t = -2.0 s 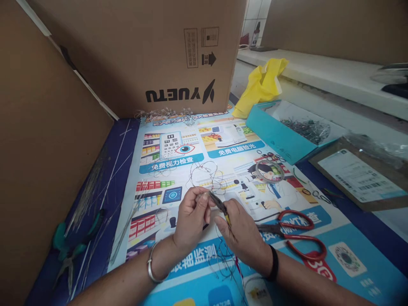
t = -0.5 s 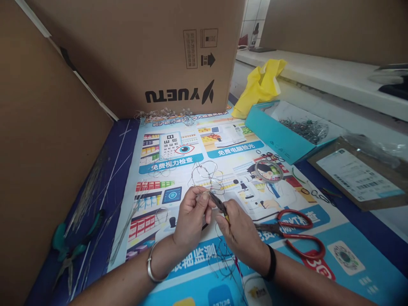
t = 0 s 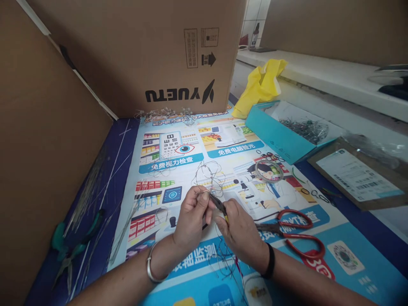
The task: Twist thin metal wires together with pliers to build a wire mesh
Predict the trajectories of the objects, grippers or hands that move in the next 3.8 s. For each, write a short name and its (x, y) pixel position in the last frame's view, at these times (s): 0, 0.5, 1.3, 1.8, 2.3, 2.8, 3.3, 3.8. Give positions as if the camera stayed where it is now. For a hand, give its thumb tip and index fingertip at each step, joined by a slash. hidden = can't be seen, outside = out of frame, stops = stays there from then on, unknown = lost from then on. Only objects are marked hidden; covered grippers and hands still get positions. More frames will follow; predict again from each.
yellow-handled needle-nose pliers: (220, 205) (220, 205) (220, 205) (220, 205) (232, 202) (230, 201) (229, 198) (227, 196)
round looped wire mesh: (209, 178) (209, 177) (209, 178) (209, 178) (214, 178) (220, 192) (215, 192) (213, 190)
left hand: (208, 193)/(207, 194) (209, 193)/(208, 195) (210, 193)/(208, 194) (208, 191)/(207, 192) (206, 192)/(207, 194) (209, 195)/(211, 198) (207, 192)/(204, 201) (207, 191)/(202, 201)
right hand: (215, 217)/(219, 212) (215, 217)/(219, 212) (215, 219)/(219, 213) (214, 218)/(219, 212) (228, 212)/(231, 209) (229, 206)/(235, 200) (230, 200)/(234, 192) (226, 200)/(231, 191)

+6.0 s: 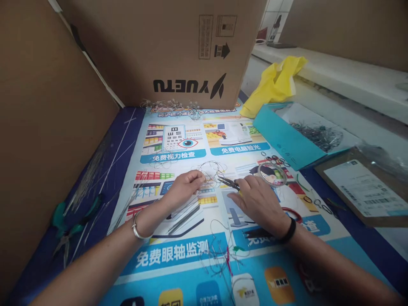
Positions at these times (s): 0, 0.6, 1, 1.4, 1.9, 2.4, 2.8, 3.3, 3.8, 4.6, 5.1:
yellow-handled needle-nose pliers: (233, 184) (243, 171) (227, 169) (229, 169) (231, 169) (231, 175) (228, 178) (231, 178) (233, 173) (229, 191) (228, 188)
thin curved wire piece: (216, 223) (216, 223) (216, 223) (218, 223) (220, 223) (223, 183) (223, 183) (224, 184) (222, 182) (213, 173) (214, 174)
left hand: (205, 178)/(203, 185) (200, 171)/(202, 175) (192, 168)/(194, 163) (215, 219)/(211, 219) (210, 223)/(213, 225) (217, 189)/(217, 191) (218, 183)/(221, 183) (221, 181)/(221, 184) (217, 174)/(215, 178) (211, 170)/(212, 173) (215, 173)/(218, 175)
right hand: (231, 194)/(239, 189) (242, 177)/(249, 174) (227, 174)/(229, 172) (227, 175)/(231, 173) (230, 175)/(231, 174) (232, 184)/(233, 186) (228, 188)/(230, 189) (229, 188)/(230, 188) (233, 181)/(231, 187) (232, 190)/(233, 209) (232, 187)/(233, 206)

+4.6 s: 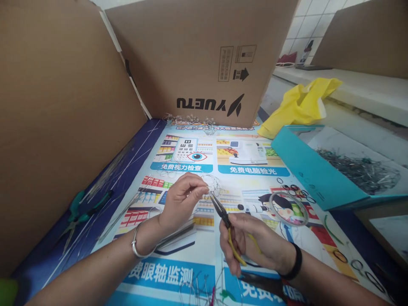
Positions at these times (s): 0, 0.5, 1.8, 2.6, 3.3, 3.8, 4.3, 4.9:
left hand: (206, 187)/(207, 190) (209, 191)/(211, 194) (208, 191)/(209, 193) (210, 191)/(211, 194) (209, 194)/(209, 195) (208, 194)/(208, 197) (213, 193)/(216, 194) (207, 190)/(213, 190)
right hand: (228, 215)/(224, 238) (228, 211)/(224, 235) (228, 212)/(226, 234) (228, 211)/(226, 234) (221, 216)/(228, 233) (221, 218)/(234, 231) (223, 219)/(227, 239) (226, 212)/(225, 233)

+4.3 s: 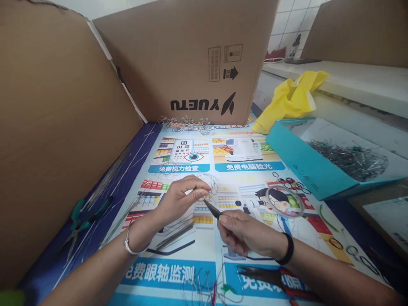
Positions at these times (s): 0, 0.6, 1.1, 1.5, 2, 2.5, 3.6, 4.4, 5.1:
yellow-handled needle-nose pliers: (216, 212) (219, 205) (219, 206) (219, 205) (218, 205) (217, 208) (226, 199) (225, 199) (225, 204)
thin curved wire piece: (206, 196) (209, 189) (209, 190) (209, 190) (209, 190) (207, 194) (208, 179) (214, 195) (213, 198)
left hand: (208, 191)/(212, 192) (202, 189)/(208, 188) (203, 196)/(210, 196) (203, 198)/(210, 197) (204, 199)/(211, 198) (203, 192)/(209, 194) (198, 183)/(199, 188) (212, 195)/(211, 203) (213, 197)/(211, 208)
right hand: (220, 216)/(225, 235) (222, 209)/(223, 230) (223, 209)/(223, 229) (222, 209)/(223, 229) (222, 209)/(225, 228) (218, 213)/(228, 228) (224, 207)/(227, 221) (224, 204)/(231, 215) (223, 209)/(233, 219)

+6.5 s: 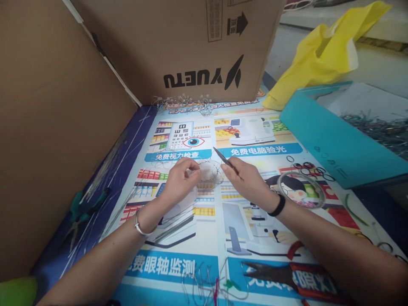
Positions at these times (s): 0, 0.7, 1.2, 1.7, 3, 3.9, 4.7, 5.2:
yellow-handled needle-nose pliers: (226, 162) (225, 165) (219, 169) (219, 171) (217, 174) (217, 175) stops
round looped wire mesh: (208, 173) (205, 185) (205, 187) (204, 192) (204, 196) (204, 200) (207, 201) (208, 202)
thin curved wire piece: (203, 167) (201, 172) (202, 173) (205, 174) (206, 170) (207, 177) (208, 176) (208, 180)
left hand: (198, 172)/(200, 173) (194, 176)/(195, 178) (195, 174)/(196, 176) (197, 175)/(204, 175) (197, 179)/(198, 184) (200, 180)/(200, 184) (203, 182)/(202, 186) (202, 184)/(207, 187)
right hand: (222, 166)/(232, 174) (221, 169)/(231, 176) (219, 176)/(229, 180) (217, 177)/(226, 181) (213, 180)/(226, 187) (216, 188)/(221, 188) stops

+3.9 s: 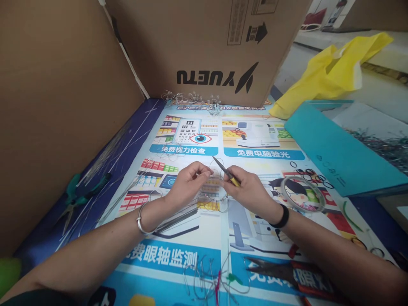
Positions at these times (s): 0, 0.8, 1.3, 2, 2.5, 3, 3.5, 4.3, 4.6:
yellow-handled needle-nose pliers: (226, 171) (226, 172) (224, 173) (227, 173) (230, 182) (227, 187) (228, 189) (229, 188) (241, 189)
round looped wire mesh: (212, 193) (215, 194) (215, 195) (213, 192) (212, 196) (215, 201) stops
thin curved wire piece: (215, 171) (217, 170) (217, 174) (216, 178) (214, 178) (218, 182) stops
left hand: (209, 173)/(209, 177) (212, 175)/(210, 180) (211, 177)/(214, 181) (211, 174)/(213, 181) (210, 173)/(213, 181) (214, 177)/(216, 187) (215, 177)/(216, 187) (216, 179)/(214, 191) (213, 175)/(211, 188)
right hand: (223, 183)/(228, 184) (226, 183)/(228, 184) (225, 183)/(225, 183) (228, 181)/(227, 180) (242, 182)/(240, 184) (243, 188)/(240, 194) (245, 190)/(242, 196) (246, 188)/(242, 194) (264, 189)/(259, 195)

